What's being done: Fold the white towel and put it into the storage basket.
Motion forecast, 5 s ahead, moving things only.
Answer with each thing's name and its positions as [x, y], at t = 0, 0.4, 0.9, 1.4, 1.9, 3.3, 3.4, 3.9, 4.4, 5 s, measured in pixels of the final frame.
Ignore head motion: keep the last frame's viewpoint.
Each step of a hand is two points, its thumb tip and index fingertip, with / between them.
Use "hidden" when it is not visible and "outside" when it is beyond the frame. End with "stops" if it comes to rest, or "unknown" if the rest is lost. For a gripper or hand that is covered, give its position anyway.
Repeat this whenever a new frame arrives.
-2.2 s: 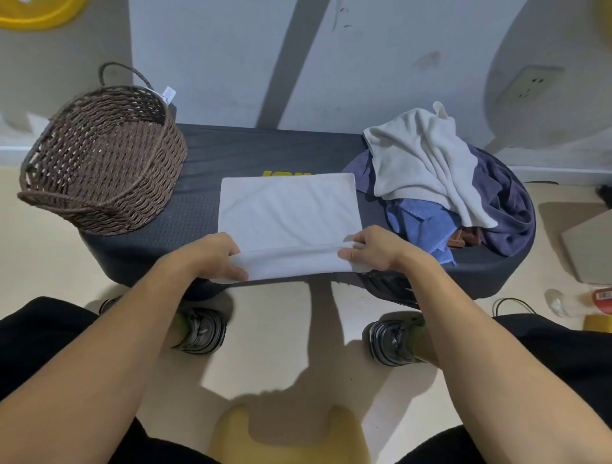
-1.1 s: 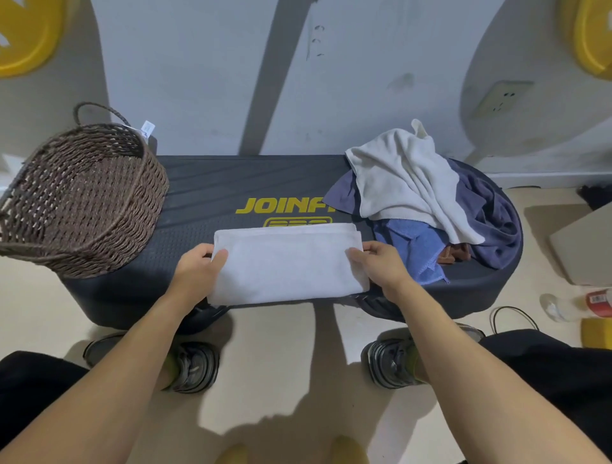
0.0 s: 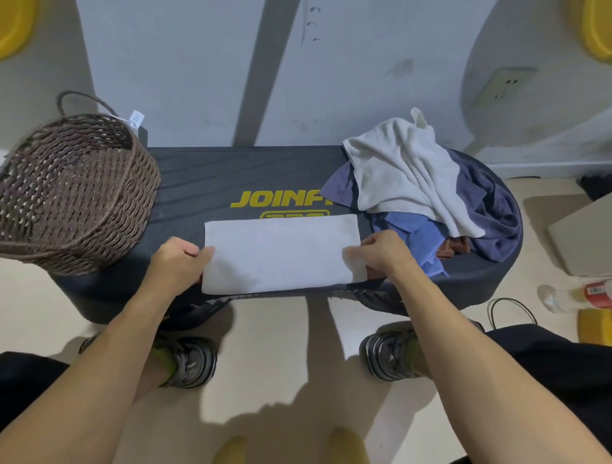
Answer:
small white towel: [283, 255] [287, 257] [282, 254] [282, 254] [283, 256] [240, 253] [241, 253] [244, 252] [282, 272] [317, 252]
left hand: [211, 249]/[199, 258] [205, 277]/[194, 284] [313, 253]/[312, 233] [312, 268]/[313, 241] [310, 266]/[312, 240] [212, 249]/[196, 270] [225, 266]/[199, 280] [234, 283]/[219, 280] [280, 253]/[273, 216] [275, 267]/[276, 255]
right hand: [351, 252]/[363, 259] [357, 269]/[368, 265] [350, 261]/[366, 261] [351, 262]/[362, 256] [344, 257]/[352, 260] [258, 280]/[248, 266] [258, 280]/[248, 266] [261, 283]/[258, 260] [298, 270]/[292, 241] [357, 227]/[367, 219]

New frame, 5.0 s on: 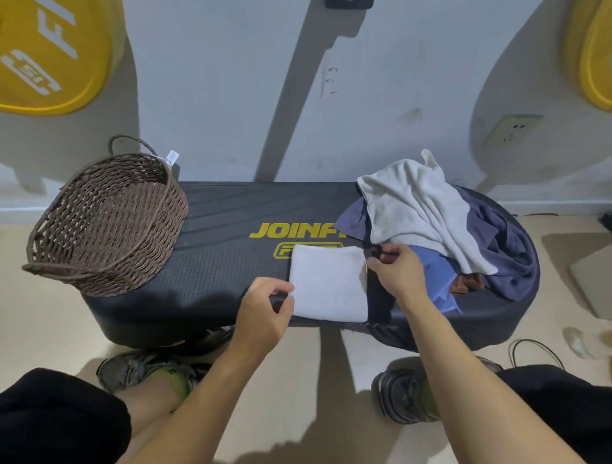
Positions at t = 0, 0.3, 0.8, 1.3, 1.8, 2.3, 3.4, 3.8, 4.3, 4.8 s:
small white towel: [329, 283] [325, 283] [323, 292] [320, 289] [319, 292] [323, 286] [162, 235] [66, 190] [107, 251] [99, 254]
left hand: [289, 296]/[290, 285] [308, 328]/[312, 297] [302, 298]/[309, 292] [298, 279]/[285, 283] [291, 269]/[277, 288] [309, 264]/[302, 282] [157, 194]/[172, 198] [65, 250]/[54, 250] [63, 268]/[59, 237] [62, 257]/[37, 236]
right hand: [369, 260]/[379, 253] [337, 280]/[334, 273] [345, 313]/[338, 296] [340, 277]/[348, 284] [349, 279]/[360, 286] [350, 281]/[361, 294] [161, 236]/[187, 239] [85, 201]/[99, 195] [119, 248]/[130, 243] [108, 259]/[118, 237]

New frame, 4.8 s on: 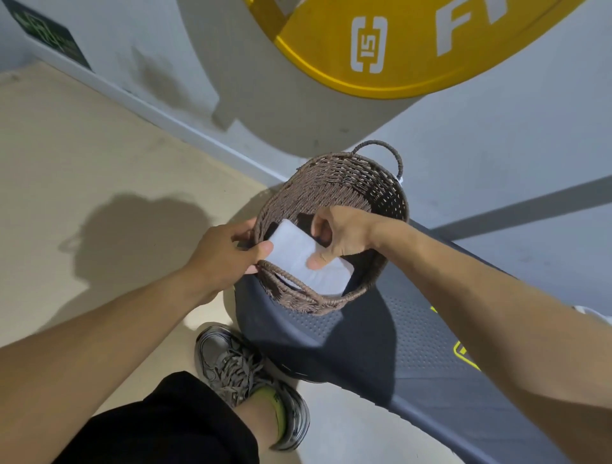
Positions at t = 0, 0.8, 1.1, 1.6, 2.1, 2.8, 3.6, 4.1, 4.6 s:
small white towel: [304, 260] [351, 288] stops
large off-white towel: [595, 313] [595, 313] [595, 313] [576, 347] [565, 327] [472, 315] [462, 336] [432, 313] [467, 307]
left hand: [271, 245]/[273, 219] [441, 233]/[433, 244] outside outside outside outside outside [566, 270]/[542, 280] [510, 287]/[479, 283]
right hand: [309, 270]/[316, 242] [541, 307]/[543, 310] outside outside outside outside outside outside outside

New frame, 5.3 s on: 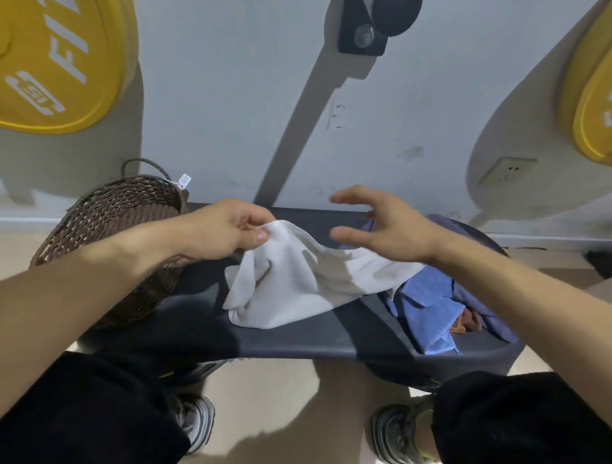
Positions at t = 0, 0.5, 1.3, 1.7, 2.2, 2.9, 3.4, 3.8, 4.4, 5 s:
large off-white towel: [301, 276] [315, 265] [301, 248] [298, 249] [273, 291] [293, 288] [304, 290] [305, 302] [310, 277] [299, 282]
left hand: [270, 234]/[278, 243] [277, 241]/[272, 255] [240, 182]/[229, 214] [253, 223]/[262, 193] [206, 277]/[205, 270] [286, 276]/[267, 268] [285, 286]/[286, 282] [338, 253]/[343, 208] [321, 229]/[308, 225] [258, 240]/[241, 239]
right hand: [332, 230]/[331, 202] [331, 214]/[343, 217] [339, 206]/[346, 217] [344, 208]/[352, 217] [375, 238]/[376, 239] [335, 263]/[342, 250] [356, 233]/[357, 221] [349, 252]/[344, 237] [348, 231]/[349, 236] [364, 236]/[359, 242]

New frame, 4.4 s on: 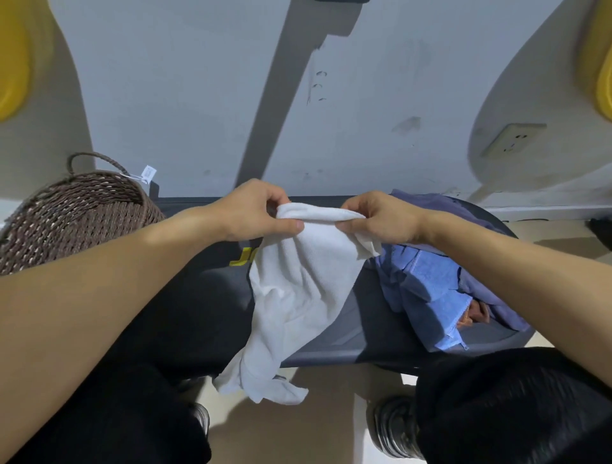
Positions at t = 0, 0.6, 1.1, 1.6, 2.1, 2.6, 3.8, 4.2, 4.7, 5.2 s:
large off-white towel: [298, 282] [288, 283] [272, 281] [274, 274] [272, 278] [269, 270] [276, 271] [278, 274] [278, 270] [291, 269]
left hand: [307, 228]/[292, 222] [238, 239]/[218, 240] [221, 223]/[212, 230] [208, 203]/[195, 211] [226, 273]/[226, 281] [236, 300]/[225, 307] [266, 302]/[248, 309] [266, 301]/[258, 303] [281, 246]/[271, 236] [280, 257]/[271, 228]
right hand: [339, 224]/[340, 230] [357, 226]/[352, 233] [322, 242]/[339, 249] [338, 227]/[340, 239] [314, 257]/[316, 261] [297, 268]/[310, 264] [324, 265]/[332, 259] [328, 224]/[340, 231] [289, 256]/[304, 245] [274, 228]/[276, 244]

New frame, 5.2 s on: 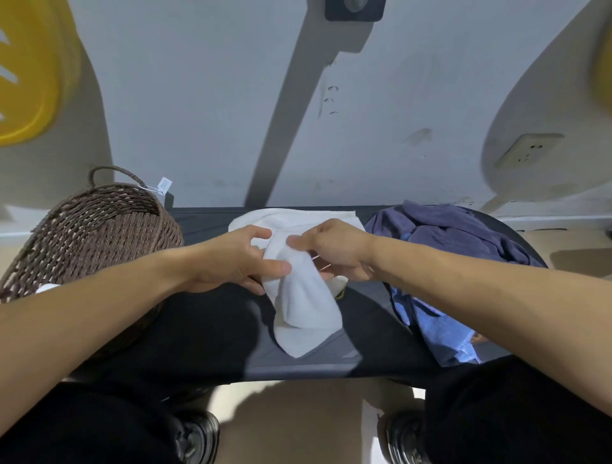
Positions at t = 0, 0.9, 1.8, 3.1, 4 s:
large off-white towel: [302, 282] [313, 293] [285, 274] [303, 281] [310, 308]
left hand: [292, 271]/[283, 240] [304, 264]/[292, 206] [258, 193]/[269, 220] [251, 335]/[230, 332] [246, 362]/[232, 366]
right hand: [285, 241]/[287, 257] [298, 255]/[305, 284] [341, 276]/[350, 283] [379, 312]/[384, 309] [375, 297]/[388, 305]

